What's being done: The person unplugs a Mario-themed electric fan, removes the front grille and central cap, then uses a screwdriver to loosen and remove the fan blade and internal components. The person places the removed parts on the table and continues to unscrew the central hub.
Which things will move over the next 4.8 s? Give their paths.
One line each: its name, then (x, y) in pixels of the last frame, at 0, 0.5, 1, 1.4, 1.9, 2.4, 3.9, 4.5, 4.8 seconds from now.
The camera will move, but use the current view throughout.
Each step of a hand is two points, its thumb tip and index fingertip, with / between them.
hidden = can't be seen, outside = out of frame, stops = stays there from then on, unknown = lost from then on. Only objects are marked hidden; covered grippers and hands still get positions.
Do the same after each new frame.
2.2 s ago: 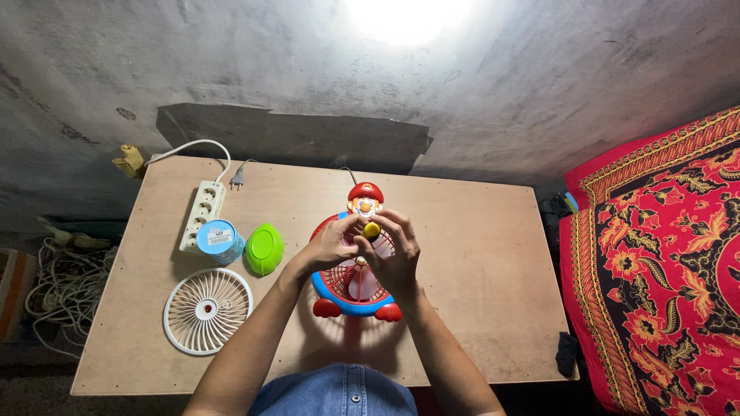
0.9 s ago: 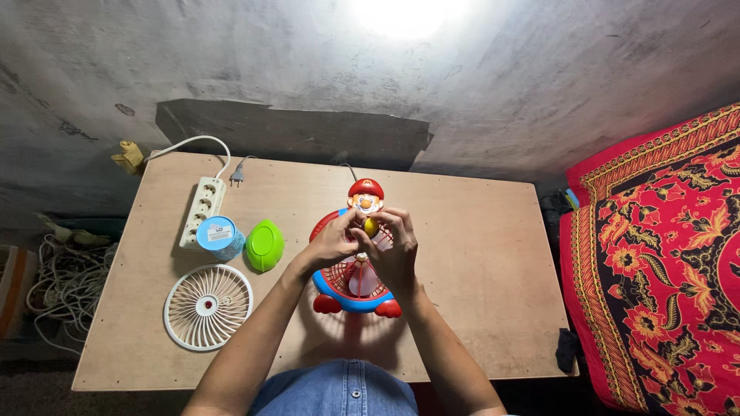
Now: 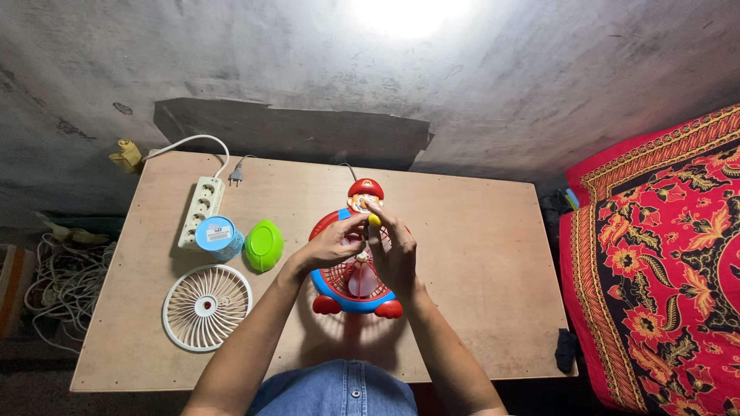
yellow and black screwdriver: (371, 226) (373, 228) (375, 230) (372, 226) (370, 226) (370, 229) (374, 230) (389, 225) (381, 221)
left hand: (365, 245)/(377, 214) (365, 247)/(374, 215) (368, 242)/(372, 218) (371, 240)/(375, 222) (368, 240)/(380, 219) (368, 245)/(377, 226) (366, 245)/(374, 226) (369, 242)/(378, 240) (357, 218)/(365, 206)
right hand: (369, 226)/(372, 205) (364, 225)/(375, 210) (362, 226)/(378, 210) (363, 231)/(375, 207) (372, 231)/(376, 204) (370, 230)/(371, 206) (361, 232)/(378, 209) (382, 216)/(394, 197) (400, 226)/(411, 202)

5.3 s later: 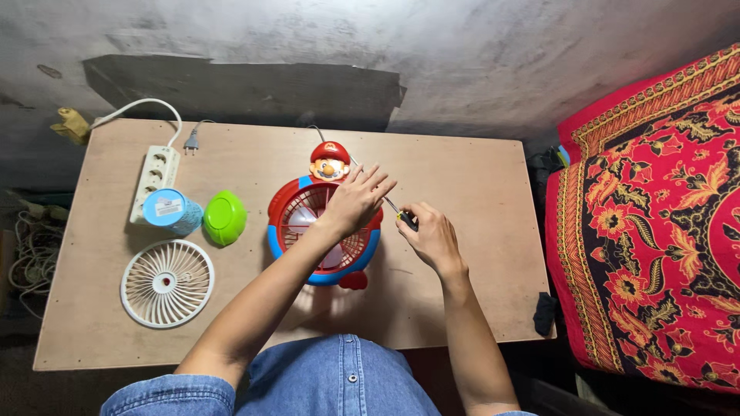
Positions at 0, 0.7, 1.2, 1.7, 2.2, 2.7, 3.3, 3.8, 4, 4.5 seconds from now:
yellow and black screwdriver: (393, 207) (410, 225) (396, 223) stops
small white hub cap: (322, 228) (322, 228) (322, 228) (313, 227) (316, 225) (299, 223) (225, 258) hidden hidden hidden
left hand: (382, 199)/(394, 180) (398, 227)/(395, 195) (329, 233)/(325, 201) (307, 247)/(306, 214) (308, 248)/(307, 214) (290, 252)/(285, 213) (189, 282)/(169, 250) (195, 271)/(180, 236) (215, 247)/(205, 212) (291, 211)/(273, 189)
right hand: (399, 220)/(403, 210) (406, 236)/(414, 229) (360, 214)/(363, 201) (314, 234)/(313, 221) (314, 230)/(313, 223) (286, 226)/(286, 215) (220, 259)/(216, 245) (212, 264)/(212, 238) (227, 239)/(232, 215) (352, 203)/(370, 186)

